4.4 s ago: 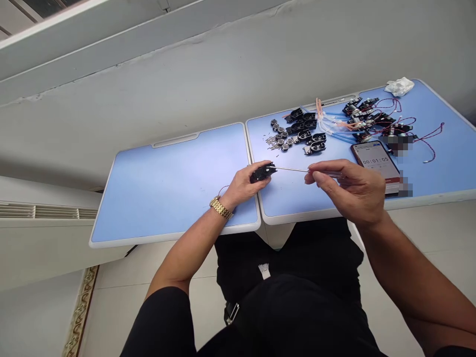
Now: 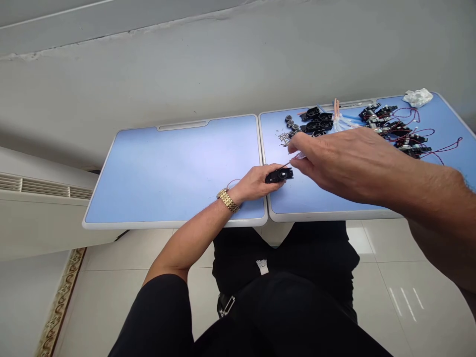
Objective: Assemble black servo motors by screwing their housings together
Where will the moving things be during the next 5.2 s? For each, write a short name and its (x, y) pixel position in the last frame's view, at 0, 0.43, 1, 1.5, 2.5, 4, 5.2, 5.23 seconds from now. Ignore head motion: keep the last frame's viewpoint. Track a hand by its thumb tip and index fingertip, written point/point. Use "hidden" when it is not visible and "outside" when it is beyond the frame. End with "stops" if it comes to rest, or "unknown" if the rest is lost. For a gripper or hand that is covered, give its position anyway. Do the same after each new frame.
left hand: (281, 184)/(289, 177) (282, 187)/(292, 176) (279, 187)/(293, 172) (279, 187)/(293, 175) (281, 186)/(293, 174) (280, 186)/(291, 166) stops

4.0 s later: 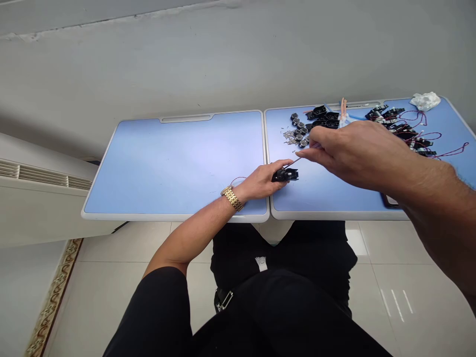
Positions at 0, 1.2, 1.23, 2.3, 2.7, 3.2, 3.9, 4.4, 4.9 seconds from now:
thin screwdriver: (301, 157) (302, 157) (302, 157) (301, 157) (302, 157) (330, 150) (332, 155) (321, 161) (321, 160)
right hand: (301, 151)/(314, 156) (300, 152)/(312, 156) (299, 151)/(313, 157) (299, 160)/(307, 158) (301, 157)/(308, 159) (332, 149)/(335, 150) (332, 157)/(332, 155) (321, 162)/(319, 159) (320, 161)/(319, 159)

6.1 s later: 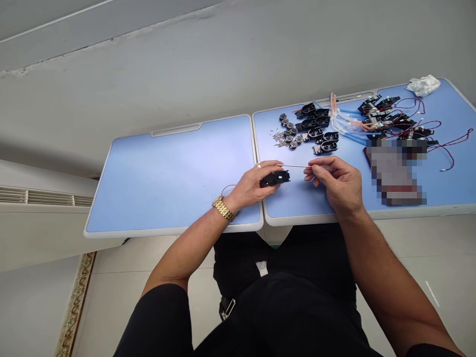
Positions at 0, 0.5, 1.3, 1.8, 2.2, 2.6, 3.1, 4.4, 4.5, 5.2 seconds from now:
black servo motor with housing: (275, 178) (276, 181) (277, 183) stops
thin screwdriver: (310, 167) (316, 168) (316, 169) (316, 169) (316, 170) (316, 170) (316, 170) (296, 176) (296, 176) (312, 172)
left hand: (275, 184)/(286, 172) (275, 186)/(287, 173) (273, 189)/(290, 174) (272, 189)/(290, 175) (271, 189)/(289, 176) stops
right hand: (310, 167)/(308, 165) (313, 168)/(315, 168) (312, 169)/(314, 169) (312, 169)/(314, 169) (313, 169)/(314, 170) (313, 168)/(315, 169) (313, 169)/(314, 169) (302, 180)/(303, 187) (302, 178)/(303, 184) (313, 174)/(311, 178)

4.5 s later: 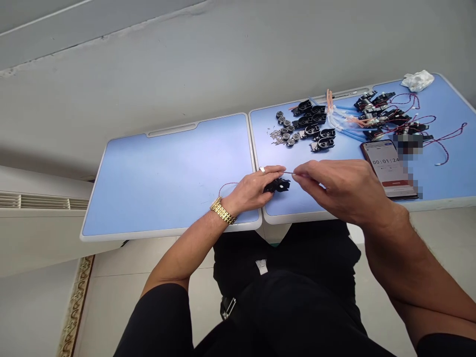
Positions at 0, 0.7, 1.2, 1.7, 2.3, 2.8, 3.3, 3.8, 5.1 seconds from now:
black servo motor with housing: (277, 185) (275, 185) (272, 177) (271, 175) (272, 176) (273, 177) (272, 177) (274, 179) (271, 176)
thin screwdriver: (293, 174) (309, 170) (324, 172) (310, 186) (303, 186) (299, 185) (298, 186) (293, 186) (282, 176)
left hand: (265, 191)/(286, 179) (267, 189)/(288, 177) (272, 185)/(280, 173) stops
right hand: (299, 176)/(300, 181) (310, 171)/(308, 175) (324, 170)/(325, 172) (315, 186)/(311, 195) (307, 188)/(305, 198) (305, 186)/(303, 195) (303, 188)/(303, 195) (301, 188)/(302, 195) (285, 174)/(290, 176)

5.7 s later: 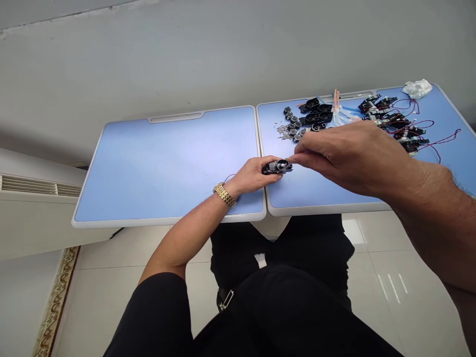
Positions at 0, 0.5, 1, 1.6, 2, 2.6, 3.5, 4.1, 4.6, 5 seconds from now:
thin screwdriver: (291, 162) (302, 154) (301, 153) (296, 157) (302, 153) (302, 153) (305, 146) (306, 148) (303, 151) (291, 158)
right hand: (294, 155)/(304, 163) (295, 159)/(307, 160) (289, 156)/(301, 156) (287, 157)/(297, 162) (296, 156)/(302, 157) (291, 157)/(300, 158) (293, 150)/(295, 147) (292, 154)/(294, 149) (285, 155)/(301, 156) (293, 152)/(296, 156)

